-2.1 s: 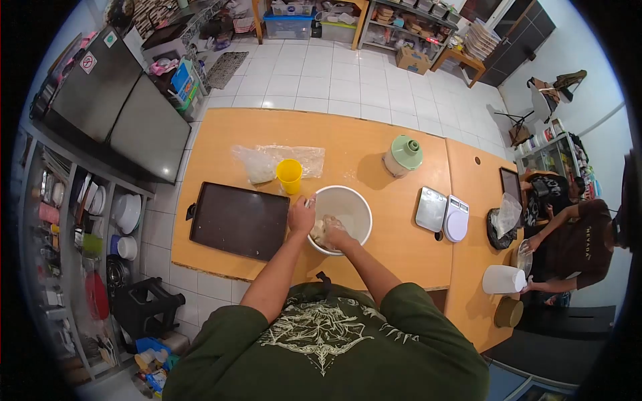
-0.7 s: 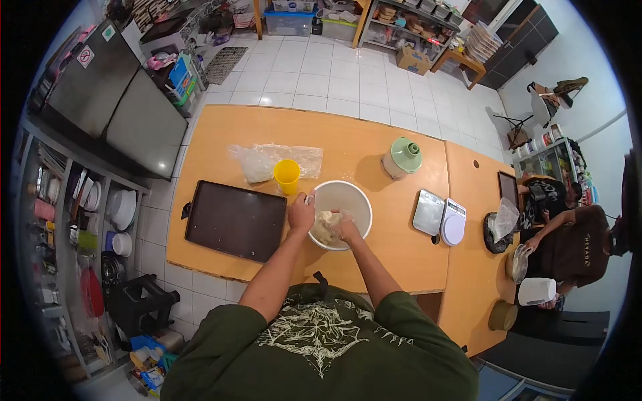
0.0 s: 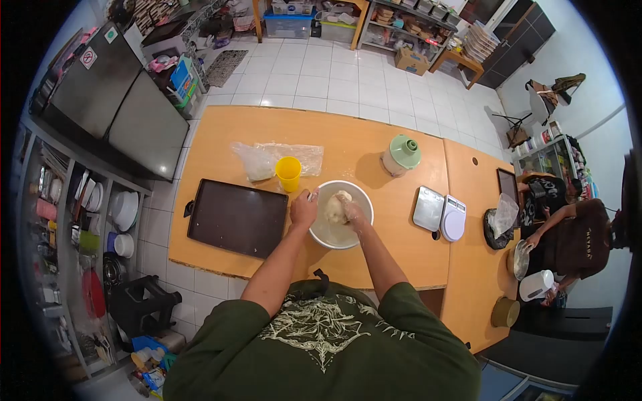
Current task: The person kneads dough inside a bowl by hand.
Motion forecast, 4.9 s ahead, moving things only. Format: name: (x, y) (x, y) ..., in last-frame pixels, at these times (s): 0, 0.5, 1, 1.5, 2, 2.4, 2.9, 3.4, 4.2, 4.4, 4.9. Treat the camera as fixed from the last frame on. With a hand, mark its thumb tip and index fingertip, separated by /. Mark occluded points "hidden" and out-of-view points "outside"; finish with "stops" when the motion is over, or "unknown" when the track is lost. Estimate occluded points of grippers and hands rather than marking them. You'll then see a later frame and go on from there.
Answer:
pale dough lump: (337, 207) (331, 208) (325, 220) stops
right hand: (338, 193)/(333, 197) (335, 202)/(339, 191) (318, 227)/(325, 206) (320, 209)/(327, 204) (320, 201)/(326, 198) (339, 212)/(344, 208) (320, 218)/(325, 221) (326, 223)/(329, 225) (326, 196)/(319, 199) (338, 198)/(339, 198) (322, 201)/(323, 200)

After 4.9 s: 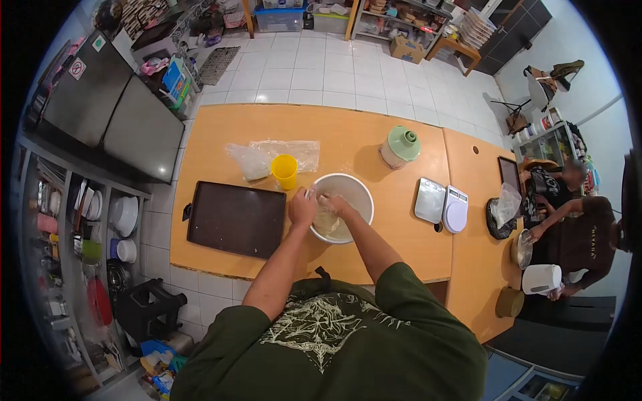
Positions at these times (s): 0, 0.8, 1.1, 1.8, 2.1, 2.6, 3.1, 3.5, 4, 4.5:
pale dough lump: (326, 217) (324, 225) (325, 217) (329, 220) (328, 223) (330, 222) (336, 224) (336, 224) (341, 205) (336, 213)
right hand: (320, 197)/(321, 197) (329, 231)/(334, 228) (319, 223)/(324, 221) (334, 198)/(334, 192) (318, 220)/(324, 203) (331, 226)/(329, 204) (337, 216)/(340, 210) (342, 203)/(341, 206) (338, 205)/(343, 194) (325, 214)/(334, 198)

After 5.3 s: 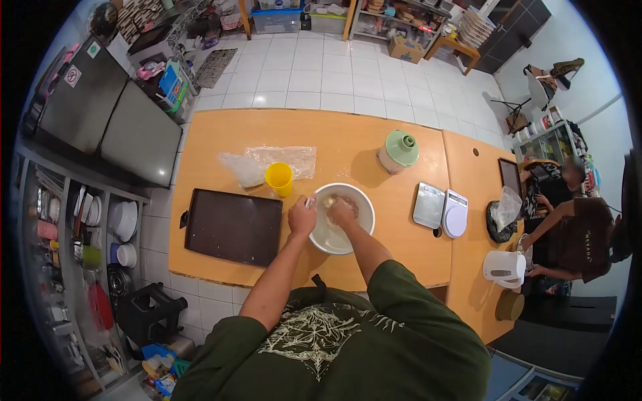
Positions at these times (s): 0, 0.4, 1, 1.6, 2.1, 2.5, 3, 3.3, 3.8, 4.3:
pale dough lump: (334, 208) (330, 220) (329, 216) (325, 214) (321, 227) (320, 232) (322, 231) (324, 226) (322, 224) (326, 230)
left hand: (315, 193)/(307, 203) (315, 194)/(307, 204) (308, 199)/(301, 205) (305, 209)/(307, 197) (304, 209)/(305, 199) (304, 209)/(305, 199) (304, 210)/(306, 200) (305, 210)/(306, 200) (308, 201)/(302, 208) (307, 201)/(303, 212)
right hand: (328, 207)/(332, 196) (319, 220)/(328, 199) (333, 213)/(336, 200) (336, 205)/(339, 207) (320, 232)/(326, 215) (322, 229)/(326, 223) (317, 221)/(322, 214) (315, 216)/(319, 210) (322, 204)/(323, 200) (318, 217)/(322, 209)

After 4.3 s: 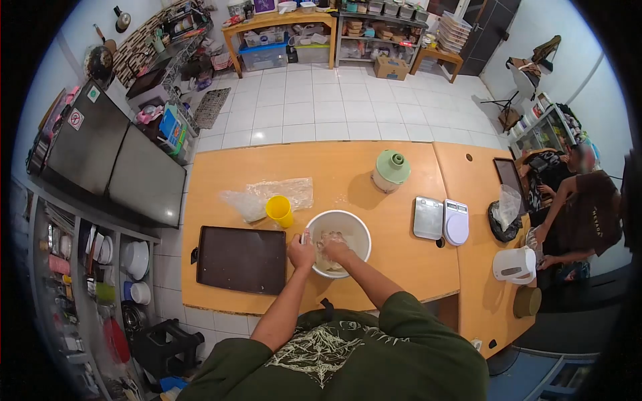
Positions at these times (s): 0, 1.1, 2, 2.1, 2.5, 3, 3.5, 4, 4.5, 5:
right hand: (320, 243)/(323, 235) (315, 252)/(319, 258) (337, 232)/(340, 227) (332, 233)/(336, 228) (321, 253)/(325, 243) (326, 268)/(332, 268) (328, 230)/(325, 237) (336, 239)/(339, 240) (330, 262)/(332, 244) (332, 241)/(334, 235)

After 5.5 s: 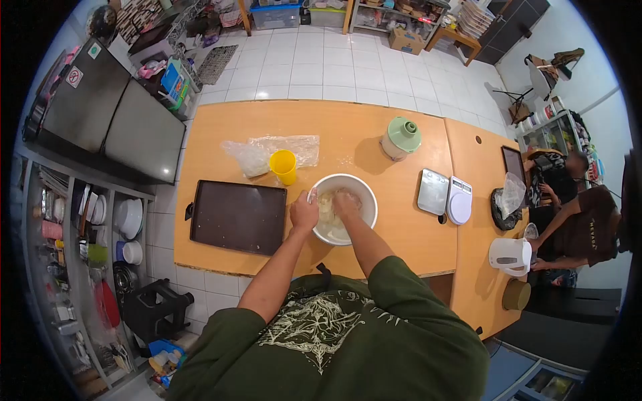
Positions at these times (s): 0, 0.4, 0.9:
right hand: (335, 197)/(337, 193) (334, 211)/(337, 203) (316, 209)/(319, 217)

